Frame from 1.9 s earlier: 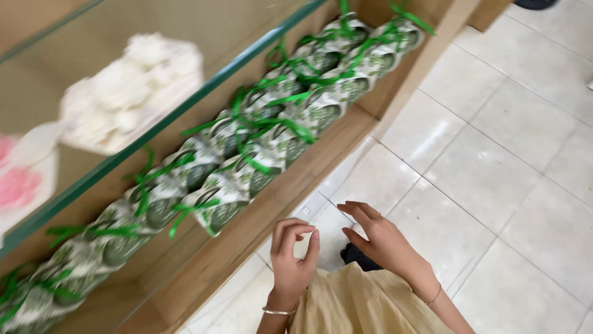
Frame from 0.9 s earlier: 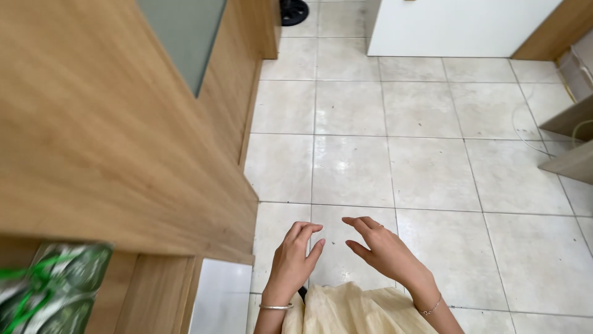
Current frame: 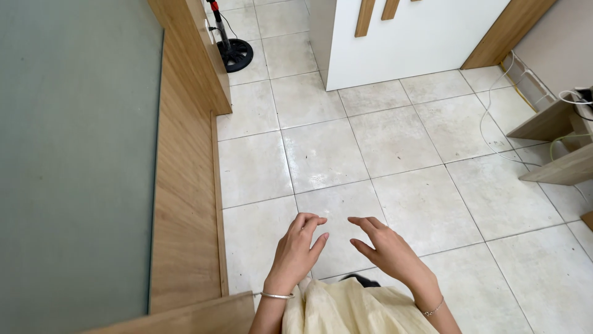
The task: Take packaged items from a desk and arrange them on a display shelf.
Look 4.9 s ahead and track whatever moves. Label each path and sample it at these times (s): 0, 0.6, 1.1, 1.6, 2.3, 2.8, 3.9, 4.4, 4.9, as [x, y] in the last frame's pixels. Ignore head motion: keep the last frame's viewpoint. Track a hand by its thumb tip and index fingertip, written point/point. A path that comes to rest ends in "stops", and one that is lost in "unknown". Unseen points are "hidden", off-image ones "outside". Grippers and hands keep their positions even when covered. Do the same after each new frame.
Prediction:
left hand: [326, 235]/[323, 222] [305, 102]/[302, 97] [293, 30]/[290, 28] outside outside outside outside outside outside
right hand: [352, 241]/[347, 218] [324, 98]/[320, 87] [307, 32]/[305, 26] outside outside outside outside outside outside

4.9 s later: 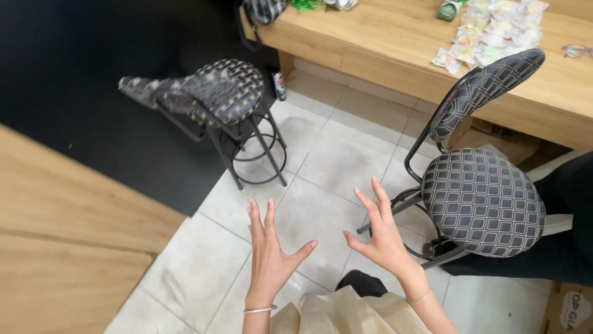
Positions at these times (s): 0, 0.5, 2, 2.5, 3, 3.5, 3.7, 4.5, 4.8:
green gift box with ribbon: [448, 11] [448, 11] [448, 11] [448, 11] [443, 11] outside outside outside outside
left hand: [316, 244]/[266, 197] [318, 116]/[281, 83] outside outside outside outside outside outside outside
right hand: [345, 236]/[354, 191] [344, 118]/[357, 80] [443, 3]/[450, 1] outside [450, 0]/outside outside outside outside outside

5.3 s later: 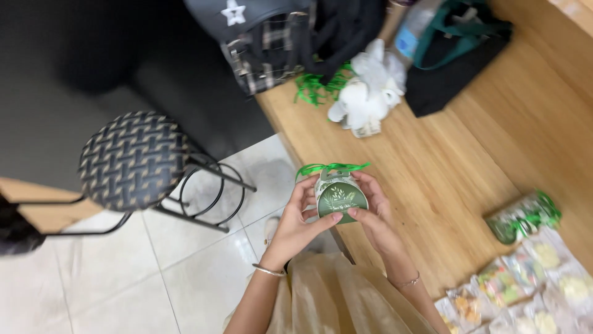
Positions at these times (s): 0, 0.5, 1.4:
green gift box with ribbon: [340, 196] [252, 230] outside
left hand: [340, 218]/[321, 178] [252, 248]/[227, 224] outside
right hand: [350, 209]/[353, 175] [272, 228]/[259, 196] outside

